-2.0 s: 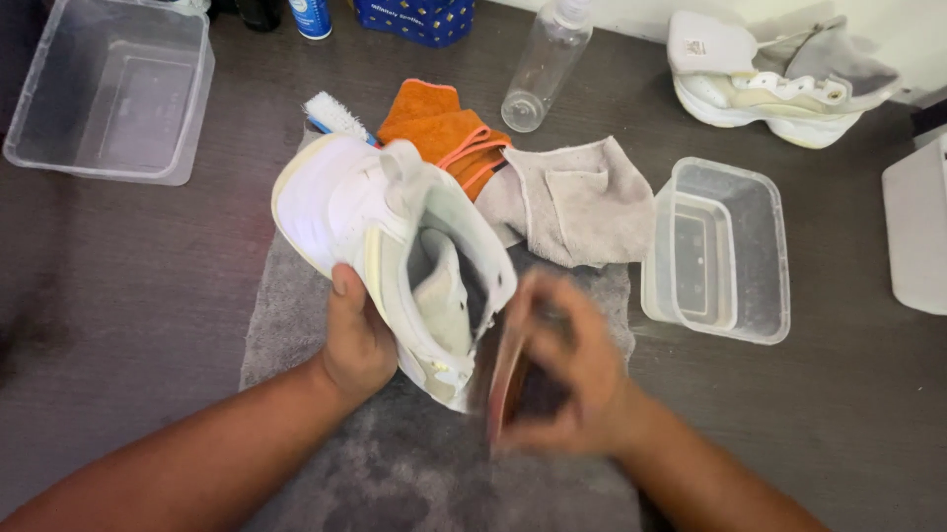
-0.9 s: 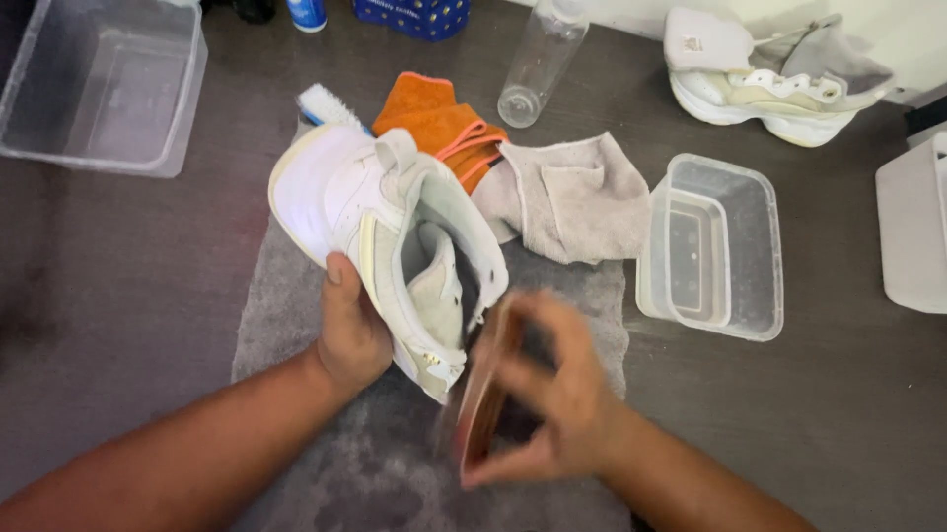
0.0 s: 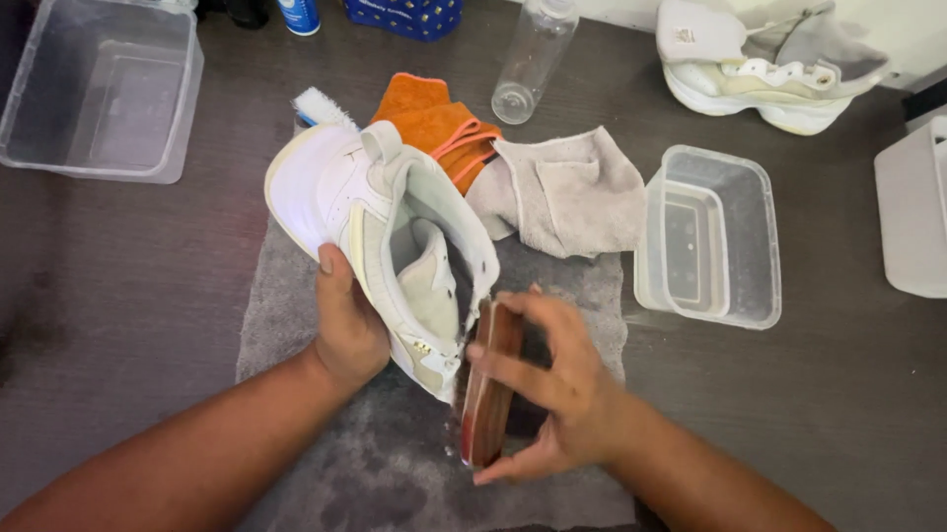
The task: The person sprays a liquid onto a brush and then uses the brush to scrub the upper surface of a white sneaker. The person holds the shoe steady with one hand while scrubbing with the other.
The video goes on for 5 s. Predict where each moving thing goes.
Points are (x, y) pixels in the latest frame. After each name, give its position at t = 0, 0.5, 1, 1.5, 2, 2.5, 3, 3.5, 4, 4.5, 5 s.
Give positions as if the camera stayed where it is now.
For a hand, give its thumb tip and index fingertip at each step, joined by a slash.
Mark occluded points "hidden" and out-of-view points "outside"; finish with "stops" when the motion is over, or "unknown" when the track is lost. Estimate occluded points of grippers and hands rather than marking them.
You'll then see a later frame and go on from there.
white sneaker: (385, 245) (386, 248) (383, 247) (383, 249) (359, 230) (355, 211) (365, 211) (371, 215) (381, 240) (382, 243) (378, 251)
wooden shoe brush: (484, 384) (505, 333) (507, 349) (477, 415) (546, 334) (524, 335) (525, 334) (489, 397) (518, 341) (497, 372) (491, 373)
left hand: (327, 249)/(404, 193) (326, 242)/(397, 193) (325, 242)/(385, 182) (324, 249)/(405, 200) (266, 211)/(323, 145) (355, 241)/(369, 171) (419, 254)/(402, 185) (454, 274)/(435, 225) (471, 299)/(453, 243) (476, 309)/(462, 254) (472, 316)/(455, 261)
right hand: (480, 468)/(491, 334) (488, 418)/(511, 293) (486, 445)/(504, 320) (473, 495)/(473, 375) (545, 427)/(569, 285) (514, 417)/(542, 289) (509, 417)/(544, 288) (464, 484)/(492, 376) (478, 422)/(526, 317) (462, 436)/(500, 360) (465, 447)/(500, 345)

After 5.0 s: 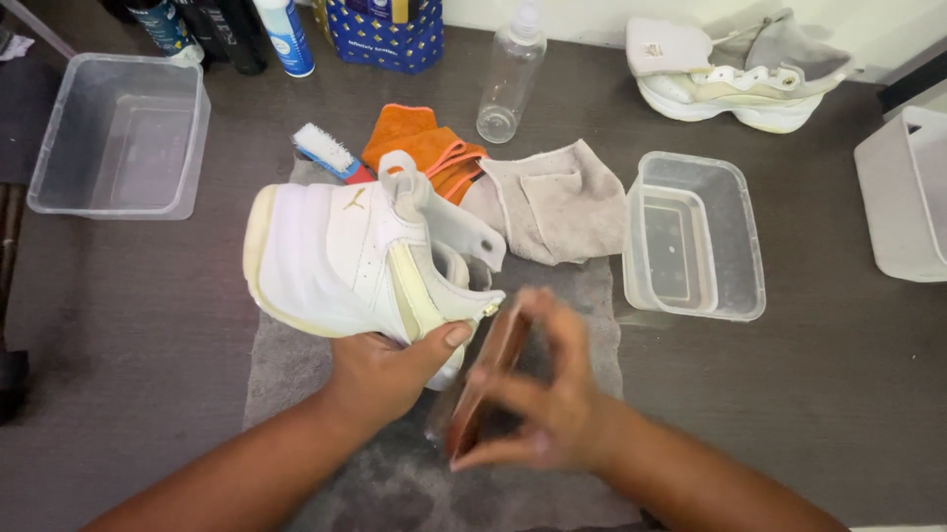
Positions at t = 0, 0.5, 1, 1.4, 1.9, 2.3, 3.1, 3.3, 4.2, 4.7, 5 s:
wooden shoe brush: (482, 378) (507, 323) (509, 324) (500, 359) (514, 309) (498, 382) (516, 308) (509, 356) (505, 335) (480, 394) (477, 391)
left hand: (461, 325)/(442, 274) (453, 335)/(429, 273) (445, 341)/(415, 268) (442, 347)/(400, 262) (437, 350)/(396, 260) (429, 344)/(380, 251) (419, 334)/(380, 238) (423, 345)/(386, 248) (411, 333)/(385, 246) (346, 294)/(362, 229) (326, 286)/(363, 222)
right hand: (463, 452)/(488, 350) (487, 401)/(512, 288) (489, 420)/(512, 291) (491, 426)/(518, 298) (491, 402)/(521, 277) (492, 451)/(506, 314) (498, 365)/(534, 260) (508, 444)/(515, 307) (504, 431)/(524, 299) (483, 476)/(497, 329) (478, 471)/(498, 320)

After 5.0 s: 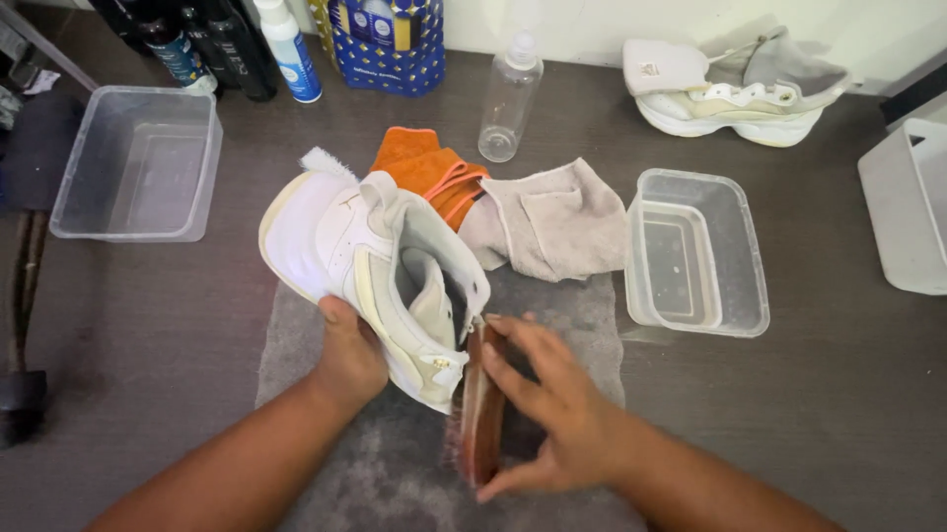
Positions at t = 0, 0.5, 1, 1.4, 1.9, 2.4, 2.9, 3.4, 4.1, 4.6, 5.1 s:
wooden shoe brush: (478, 405) (499, 352) (503, 370) (498, 369) (502, 373) (480, 417) (508, 325) (496, 379) (501, 337) (491, 378) (471, 435)
left hand: (331, 302)/(368, 238) (339, 304)/(367, 235) (337, 317)/(359, 249) (344, 319)/(377, 238) (334, 322)/(373, 239) (325, 326)/(359, 245) (325, 316)/(365, 238) (328, 316)/(366, 250) (328, 314)/(365, 238) (333, 312)/(362, 250) (335, 317)/(378, 246)
right hand: (480, 485)/(498, 334) (489, 433)/(519, 300) (501, 457)/(512, 317) (485, 458)/(507, 311) (500, 459)/(509, 321) (491, 492)/(489, 343) (494, 414)/(524, 288) (497, 459)/(499, 329) (486, 426)/(513, 296) (493, 466)/(501, 334) (486, 513)/(479, 355)

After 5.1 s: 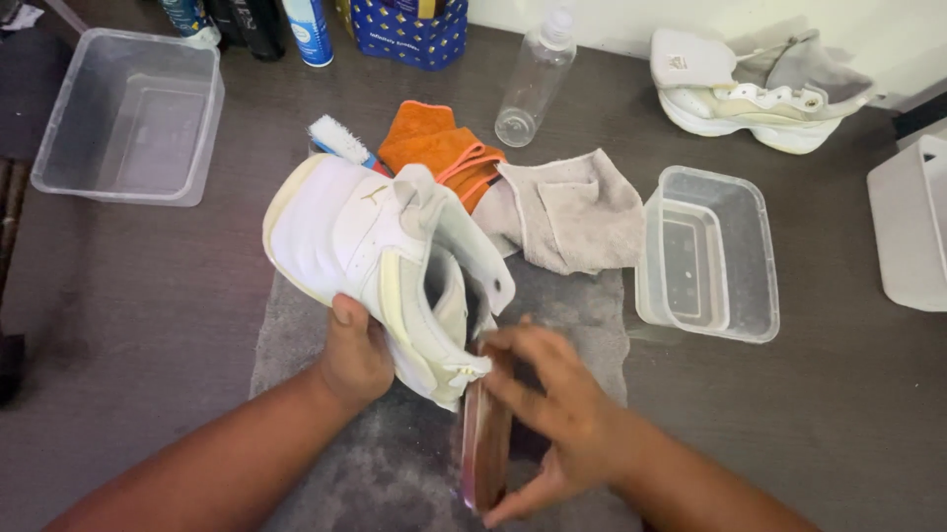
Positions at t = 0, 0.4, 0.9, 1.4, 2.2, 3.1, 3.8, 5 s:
wooden shoe brush: (484, 429) (511, 362) (479, 433) (504, 351) (509, 353) (523, 327) (493, 385) (489, 396)
left hand: (349, 297)/(393, 225) (347, 291)/(403, 214) (346, 290)/(380, 221) (349, 288)/(387, 216) (354, 292)/(377, 226) (355, 291)/(373, 227) (344, 286)/(373, 216) (341, 284)/(365, 224)
right hand: (492, 507)/(500, 347) (508, 465)/(525, 322) (494, 513)/(495, 360) (488, 437)/(531, 302) (498, 450)/(517, 308) (496, 422)/(528, 295) (489, 457)/(511, 323) (484, 471)/(511, 328)

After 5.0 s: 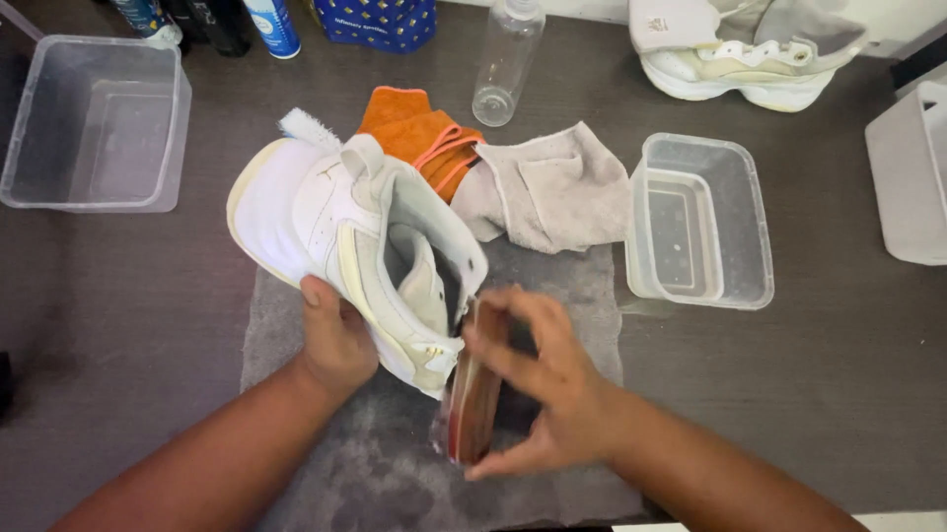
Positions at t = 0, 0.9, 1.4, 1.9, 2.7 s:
wooden shoe brush: (472, 384) (466, 394) (493, 333) (508, 305) (483, 367)
left hand: (316, 281)/(340, 218) (312, 287)/(365, 201) (309, 288)/(362, 202) (310, 286)/(360, 201) (304, 291)/(378, 213)
right hand: (474, 459)/(488, 314) (472, 479)/(474, 331) (486, 408)/(508, 280) (485, 394)/(513, 272) (479, 435)/(486, 309)

